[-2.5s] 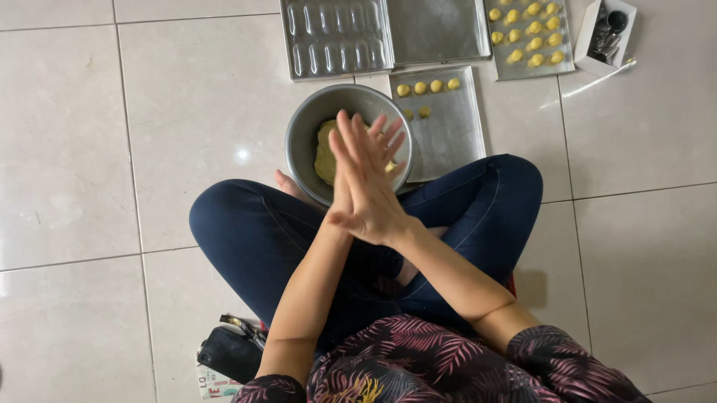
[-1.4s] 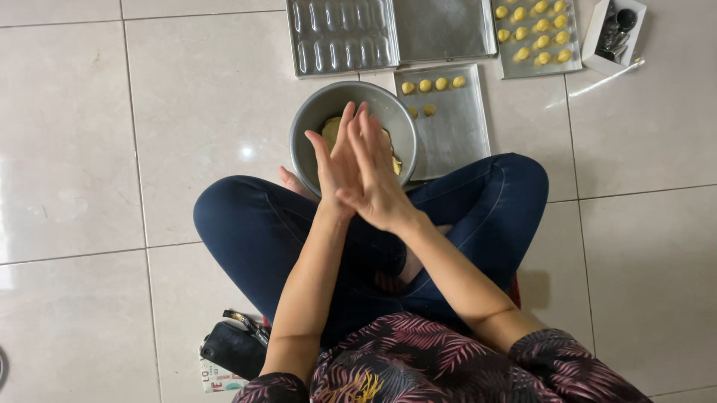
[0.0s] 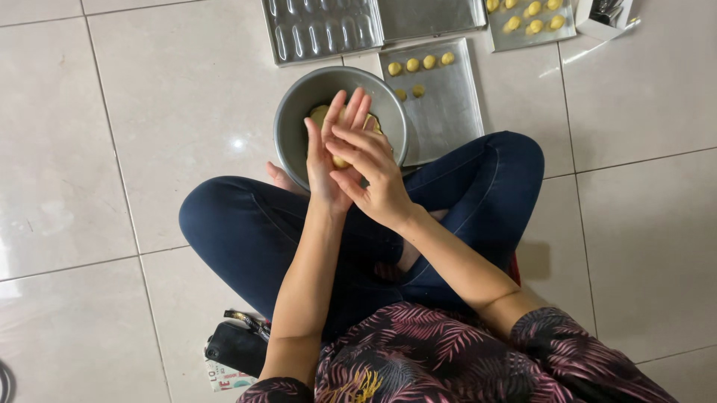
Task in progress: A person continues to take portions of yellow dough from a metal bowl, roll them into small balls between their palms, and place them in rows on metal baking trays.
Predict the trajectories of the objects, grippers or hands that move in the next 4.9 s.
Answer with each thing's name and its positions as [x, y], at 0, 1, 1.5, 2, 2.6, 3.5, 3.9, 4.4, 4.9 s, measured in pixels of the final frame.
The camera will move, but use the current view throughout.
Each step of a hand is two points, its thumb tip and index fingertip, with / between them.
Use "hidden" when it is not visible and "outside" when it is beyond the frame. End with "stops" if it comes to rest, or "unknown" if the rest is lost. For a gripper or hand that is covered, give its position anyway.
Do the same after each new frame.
small yellow dough ball: [341, 161] [434, 91] stops
small yellow dough ball: hidden hidden hidden hidden hidden [368, 154] [374, 123] [370, 126] hidden
left hand: [305, 123]/[342, 92] [307, 127]/[341, 98] [309, 126]/[341, 96] [306, 126]/[338, 97] [333, 132]/[314, 97] [363, 156]/[363, 124] [376, 155]/[361, 125] [336, 112]/[354, 103] [341, 117]/[355, 94]
right hand: [327, 174]/[325, 143] [441, 106]/[435, 78] [449, 121]/[435, 86] [448, 123]/[444, 82] [396, 125]/[386, 112] [362, 156]/[362, 152] [376, 132]/[374, 111] [363, 129]/[375, 119] [375, 136]/[361, 124]

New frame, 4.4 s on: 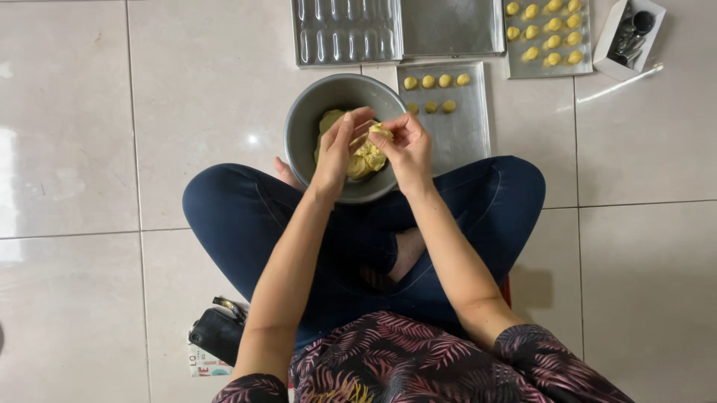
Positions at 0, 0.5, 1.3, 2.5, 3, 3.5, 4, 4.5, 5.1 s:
left hand: [348, 114]/[367, 108] [352, 119]/[368, 99] [282, 124]/[329, 86] [311, 180]/[335, 105] [288, 132]/[340, 92] [284, 129]/[341, 93] [303, 123]/[365, 89] [331, 133]/[388, 106] [305, 154]/[340, 88]
right hand: [372, 134]/[385, 126] [382, 141]/[369, 128] [313, 195]/[323, 118] [321, 174]/[348, 105] [303, 236]/[298, 158] [312, 204]/[328, 120] [334, 169]/[355, 92] [342, 165]/[366, 86] [306, 221]/[317, 124]

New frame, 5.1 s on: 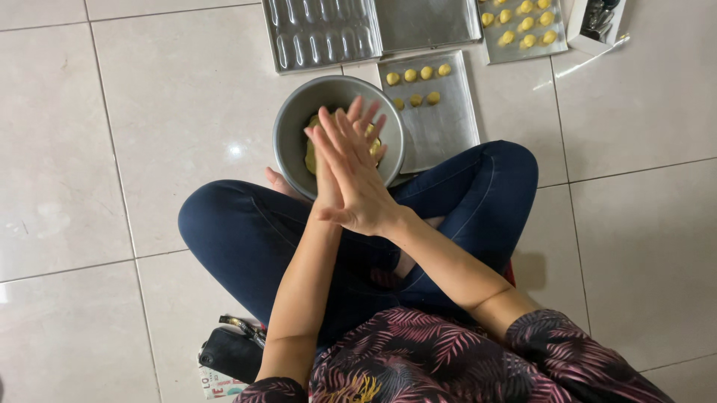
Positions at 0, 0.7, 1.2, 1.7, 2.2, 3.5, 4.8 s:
small yellow dough ball: hidden hidden hidden hidden [364, 155] hidden [351, 168]
left hand: [304, 158]/[331, 88] [331, 141]/[383, 109] [324, 127]/[373, 100] [275, 138]/[326, 85] [285, 139]/[341, 90] [296, 134]/[347, 97] [294, 130]/[357, 92]
right hand: [312, 226]/[311, 126] [339, 172]/[361, 84] [343, 186]/[345, 94] [321, 211]/[326, 119] [327, 173]/[356, 92] [307, 240]/[299, 150] [354, 181]/[321, 109]

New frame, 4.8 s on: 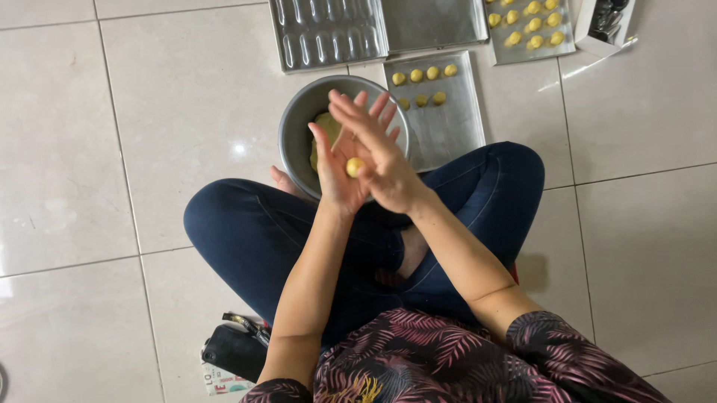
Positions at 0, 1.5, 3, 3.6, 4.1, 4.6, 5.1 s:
small yellow dough ball: [355, 167] [460, 95] stops
small piece of yellow dough: hidden hidden hidden [369, 151] [384, 141] [398, 122] [378, 137]
left hand: [300, 129]/[363, 92] [306, 125]/[345, 91] [344, 171]/[343, 127] [365, 161]/[353, 125] [366, 156]/[352, 120] [368, 160]/[350, 125] [367, 136]/[365, 126]
right hand: [360, 180]/[328, 109] [475, 113]/[471, 86] [372, 151]/[371, 150] [370, 157]/[373, 153] [383, 144]/[382, 135] [399, 134]/[403, 115] [372, 141]/[377, 125]

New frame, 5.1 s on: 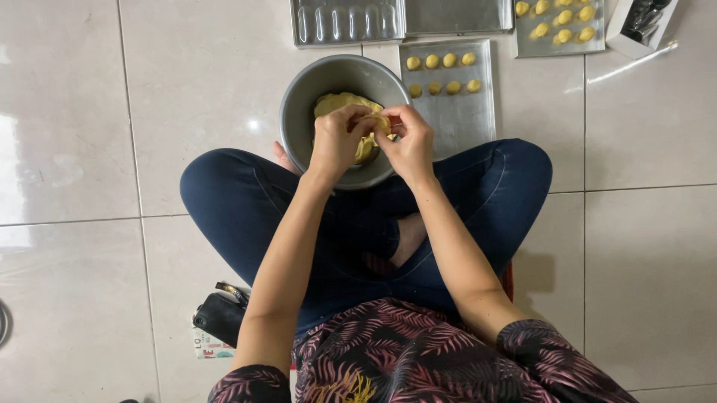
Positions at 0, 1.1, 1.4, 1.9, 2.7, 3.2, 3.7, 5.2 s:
small piece of yellow dough: [381, 123] [404, 107] [385, 134] hidden hidden hidden hidden hidden
left hand: [370, 121]/[370, 111] [364, 127]/[361, 117] [375, 109]/[392, 106] [294, 214]/[290, 141] [310, 115]/[378, 85] [302, 120]/[370, 83] [315, 117]/[374, 89] [343, 127]/[410, 107]
right hand: [375, 127]/[381, 111] [408, 115]/[416, 96] [358, 148]/[357, 145] [317, 182]/[317, 106] [307, 240]/[309, 139] [314, 227]/[319, 137] [328, 186]/[352, 105] [349, 147]/[380, 74]

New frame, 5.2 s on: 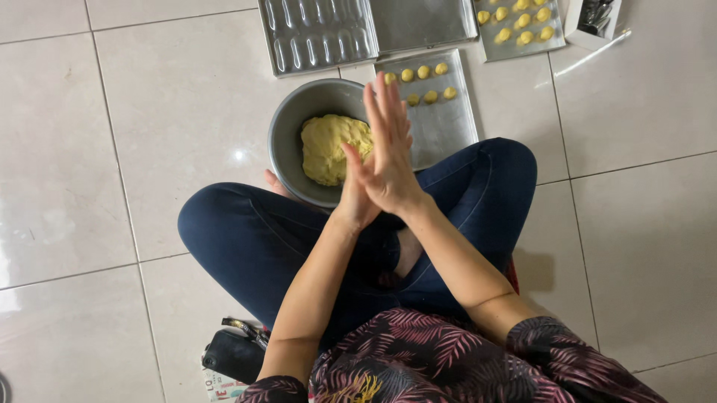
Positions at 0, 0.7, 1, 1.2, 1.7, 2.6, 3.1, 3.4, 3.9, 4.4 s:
left hand: [336, 140]/[397, 114] [298, 137]/[349, 95] [311, 164]/[341, 94] [300, 136]/[359, 92] [320, 134]/[384, 102] [296, 138]/[331, 94] [327, 130]/[388, 108] [294, 135]/[346, 91] [327, 132]/[375, 104] [317, 138]/[341, 100]
right hand: [345, 158]/[365, 86] [332, 222]/[334, 136] [325, 240]/[323, 139] [336, 188]/[358, 108] [342, 186]/[368, 99] [348, 167]/[363, 88] [337, 189]/[351, 90] [329, 190]/[345, 108] [334, 181]/[350, 104] [310, 198]/[317, 103]

